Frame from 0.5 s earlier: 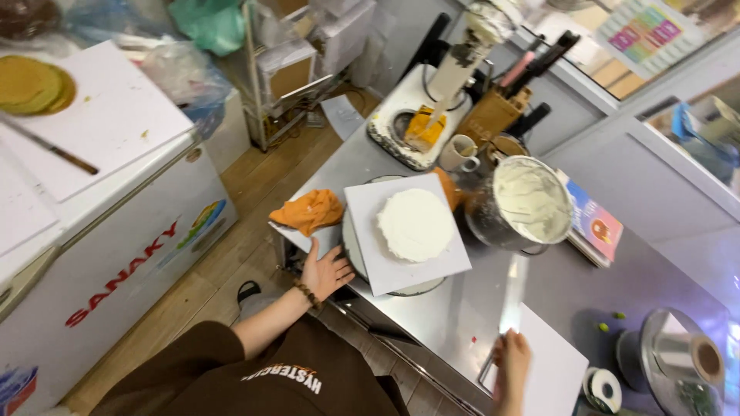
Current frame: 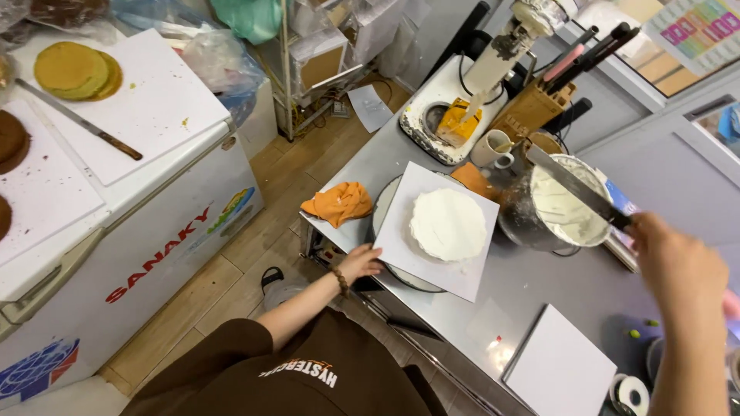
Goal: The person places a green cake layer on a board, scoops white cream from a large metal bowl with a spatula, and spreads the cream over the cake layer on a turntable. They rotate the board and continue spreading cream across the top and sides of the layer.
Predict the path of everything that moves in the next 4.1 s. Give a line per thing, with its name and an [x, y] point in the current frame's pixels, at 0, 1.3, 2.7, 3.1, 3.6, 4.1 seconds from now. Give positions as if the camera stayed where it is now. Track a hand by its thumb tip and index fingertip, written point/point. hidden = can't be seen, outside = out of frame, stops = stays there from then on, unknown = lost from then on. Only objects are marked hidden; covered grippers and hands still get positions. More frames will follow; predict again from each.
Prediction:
pink-handled metal icing spatula: [613, 214] [589, 180] [527, 209] [459, 213] [447, 214] [445, 208]
left hand: [380, 251]/[379, 248] [367, 239]/[371, 234] [363, 210]/[362, 205] [393, 257]/[389, 244] [396, 262]/[393, 251] [405, 273]/[400, 259]
right hand: [637, 235]/[639, 236] [595, 178]/[592, 179] [559, 221]/[524, 192] [469, 218]/[446, 208] [449, 223]/[439, 213] [448, 218]/[446, 212]

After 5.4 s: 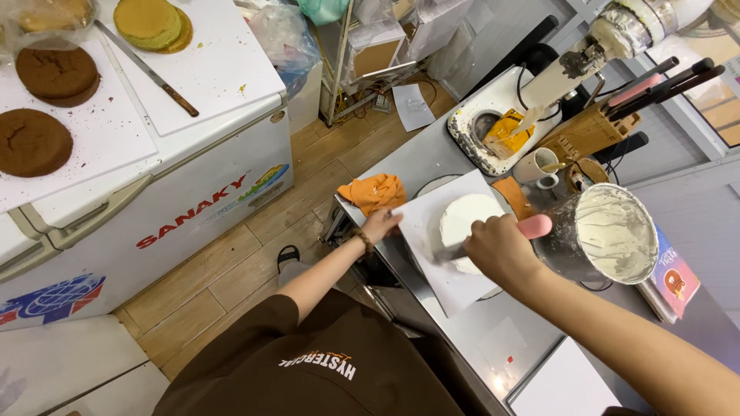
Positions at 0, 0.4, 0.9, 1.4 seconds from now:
pink-handled metal icing spatula: [488, 240] [487, 233] [493, 228] [494, 209]
left hand: [403, 215]/[402, 215] [419, 269]/[418, 259] [404, 225]/[405, 225] [422, 262]/[420, 250]
right hand: [488, 250]/[490, 247] [487, 240]/[487, 236] [490, 235]/[492, 231] [491, 217]/[489, 214]

